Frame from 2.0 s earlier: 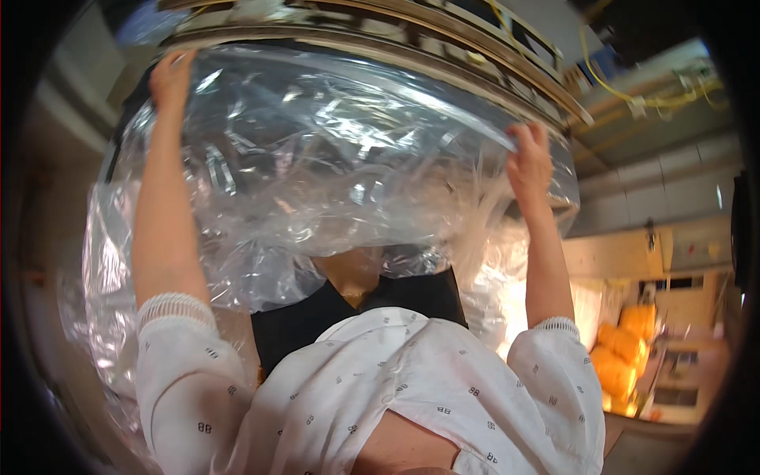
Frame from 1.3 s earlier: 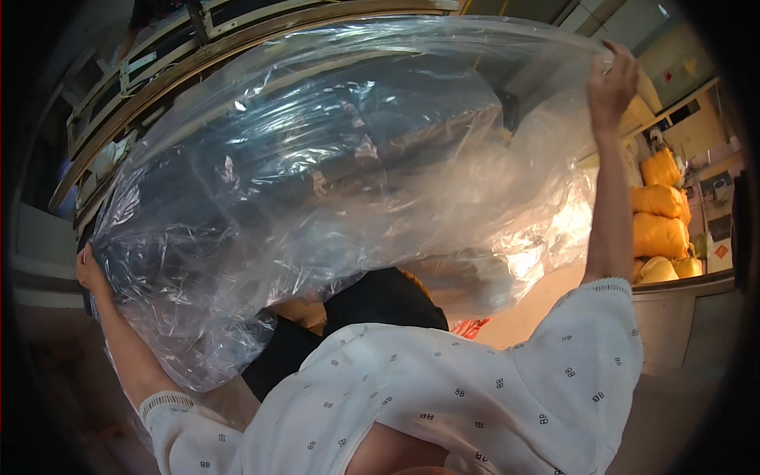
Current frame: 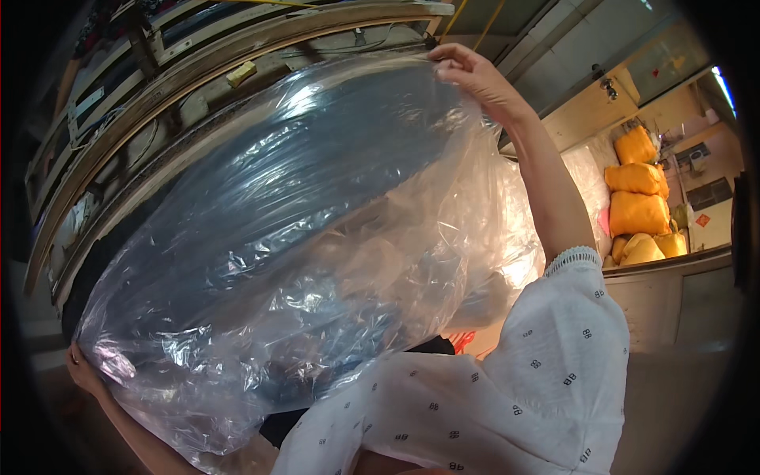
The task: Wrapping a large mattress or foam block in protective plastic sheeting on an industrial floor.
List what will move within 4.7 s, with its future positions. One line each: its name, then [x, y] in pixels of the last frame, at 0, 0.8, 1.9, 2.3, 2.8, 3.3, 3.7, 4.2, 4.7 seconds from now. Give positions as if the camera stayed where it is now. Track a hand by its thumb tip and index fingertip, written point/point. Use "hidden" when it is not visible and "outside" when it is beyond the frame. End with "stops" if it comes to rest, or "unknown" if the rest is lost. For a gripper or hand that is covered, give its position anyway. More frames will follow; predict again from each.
large clear plastic sheet: [297, 249] [303, 265] [269, 243] [267, 232] [272, 225] [292, 240] [338, 289] [351, 295] [410, 230]
left hand: [72, 344]/[71, 345] [74, 419]/[73, 415] [58, 303]/[58, 304] [53, 285]/[55, 287] [48, 308]/[51, 305] unknown
right hand: [445, 66]/[435, 56] [389, 95]/[396, 92] [406, 51]/[407, 51] [402, 48]/[409, 48] [422, 35]/[427, 44] [410, 83]/[420, 95] [433, 134]/[437, 136] [475, 245]/[476, 238] [564, 43]/[559, 41]

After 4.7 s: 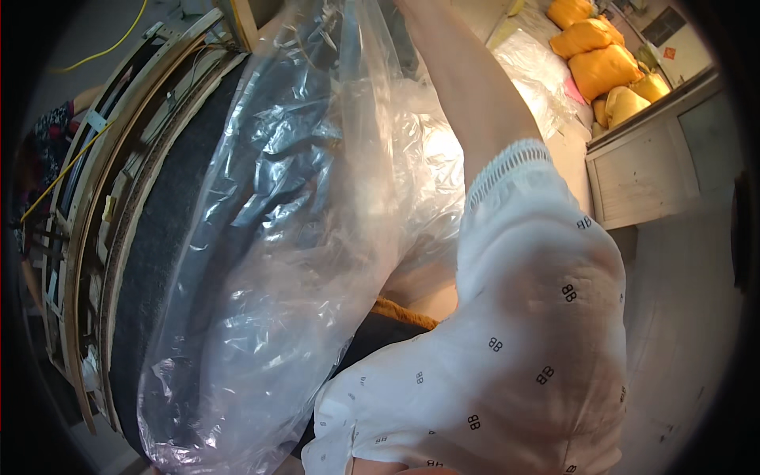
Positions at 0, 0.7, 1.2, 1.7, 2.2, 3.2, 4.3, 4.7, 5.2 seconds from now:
large clear plastic sheet: [285, 243] [238, 284] [225, 351] [224, 356] [208, 393] [211, 335] [236, 330] [225, 322] [224, 300]
left hand: [130, 444]/[133, 445] [147, 446]/[153, 448] [128, 423]/[130, 426] [122, 422]/[127, 422] [122, 421]/[122, 412] [128, 412]/[129, 411] [134, 431]/[135, 431] [138, 438]/[137, 436] [142, 447]/[141, 445]
right hand: outside [291, 37]/[306, 19] [292, 38]/[301, 47] [198, 387]/[183, 399] [251, 277]/[248, 279] [302, 236]/[294, 238] [249, 257]/[226, 232] [304, 57]/[293, 55] [248, 99]/[236, 90]

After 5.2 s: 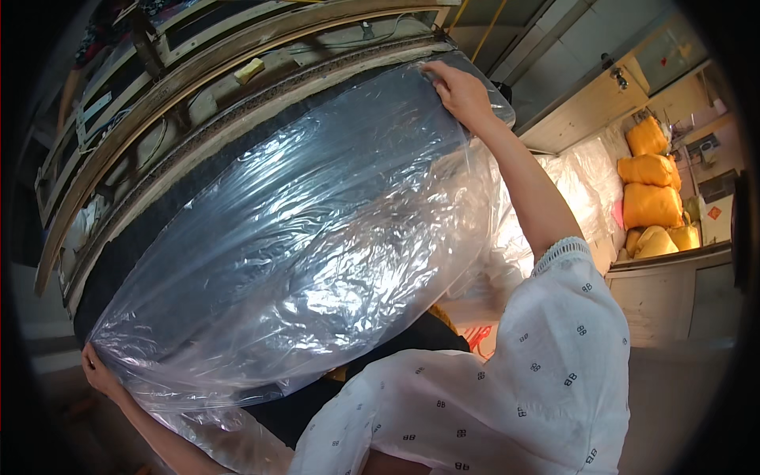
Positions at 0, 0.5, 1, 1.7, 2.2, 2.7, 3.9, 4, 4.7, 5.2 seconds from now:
large clear plastic sheet: [315, 243] [317, 241] [331, 255] [274, 227] [280, 221] [280, 208] [351, 268] [362, 261] [402, 234] [321, 225]
left hand: [87, 348]/[87, 345] [96, 433]/[92, 428] [143, 443]/[141, 438] [66, 299]/[66, 300] [63, 307]/[67, 309] [62, 310]/[61, 307] [382, 324]/[389, 289] [387, 311]/[396, 283] [403, 158]/[407, 143] [83, 293]/[78, 287]
right hand: [436, 83]/[430, 68] [418, 82]/[421, 72] [415, 71]/[417, 69] [411, 40]/[413, 39] [420, 35]/[431, 36] [429, 26]/[430, 33] [385, 185]/[364, 165] [394, 186]/[373, 164] [440, 188]/[399, 150] [456, 102]/[463, 76]

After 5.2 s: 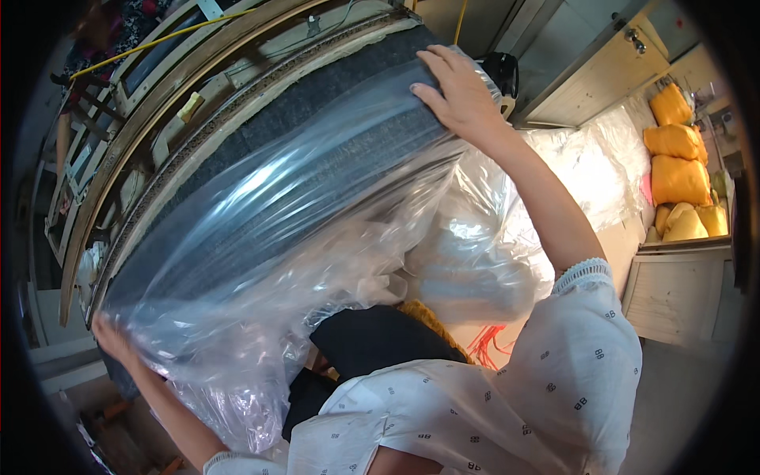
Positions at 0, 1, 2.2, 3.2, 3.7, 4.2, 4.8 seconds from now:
large clear plastic sheet: [291, 243] [294, 221] [221, 301] [261, 354] [296, 267] [283, 255] [283, 283]
left hand: [102, 313]/[98, 307] [99, 343]/[96, 342] [98, 319]/[100, 319] [98, 312]/[97, 311] [107, 358]/[106, 358] [108, 373]/[106, 373] [112, 449]/[113, 451]
right hand: [425, 92]/[431, 59] [442, 7]/outside [144, 255]/[142, 248] [656, 159]/[655, 146] [443, 106]/[448, 63] [437, 36]/[449, 25] [358, 164]/[347, 120]

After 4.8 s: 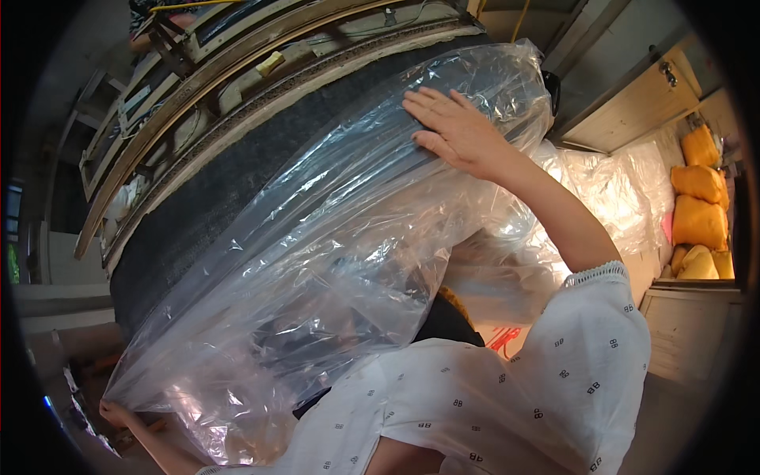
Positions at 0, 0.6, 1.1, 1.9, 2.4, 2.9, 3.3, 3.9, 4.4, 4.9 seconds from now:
large clear plastic sheet: [321, 249] [310, 252] [303, 239] [302, 213] [303, 213] [319, 232] [353, 222] [298, 270] [288, 282] [289, 282]
left hand: [98, 399]/[98, 401] [137, 435]/[134, 432] [102, 289]/[105, 289] [106, 255]/[107, 260] [101, 267]/[107, 267] [90, 303]/[82, 298] [255, 167]/[245, 169] [156, 352]/[156, 354] [166, 353]/[166, 353] [166, 349]/[167, 349]
right hand: [421, 139]/[415, 100] [382, 76]/[384, 67] [477, 13]/[482, 10] [470, 18]/[482, 20] [480, 8]/[486, 15] [453, 92]/[458, 69] [467, 78]/[484, 55] [398, 161]/[383, 123] [395, 140]/[384, 115] [407, 141]/[406, 135]

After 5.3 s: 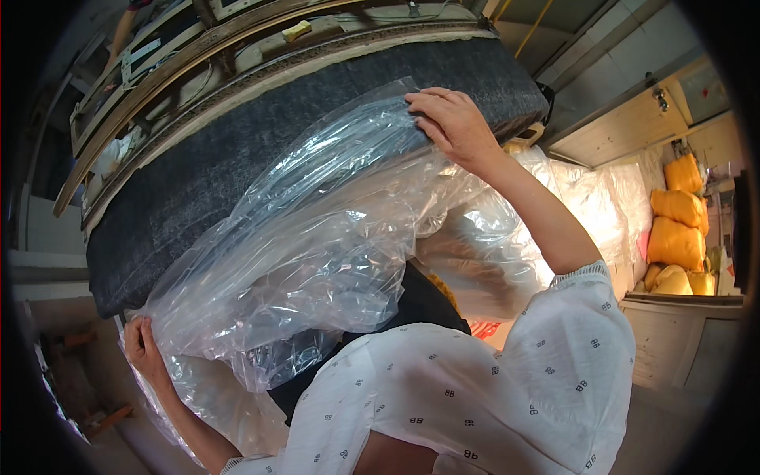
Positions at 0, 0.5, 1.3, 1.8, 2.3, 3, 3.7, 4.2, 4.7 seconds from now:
large clear plastic sheet: [303, 243] [310, 251] [275, 201] [277, 195] [270, 197] [254, 262] [194, 361] [216, 376] [234, 366]
left hand: [144, 323]/[143, 324] [155, 350]/[152, 350] [122, 164]/[123, 166] [124, 173]/[123, 185] [107, 205]/[110, 211] [379, 248]/[367, 228] [137, 407]/[114, 394] [302, 342]/[298, 318] [261, 315]/[268, 287]
right hand: [424, 120]/[417, 106] [398, 86]/[399, 79] [403, 27]/[407, 27] [419, 21]/[435, 26] [400, 50]/[407, 53] [403, 61]/[405, 58] [282, 281]/[289, 263] [333, 313]/[312, 305] [344, 275]/[331, 252]

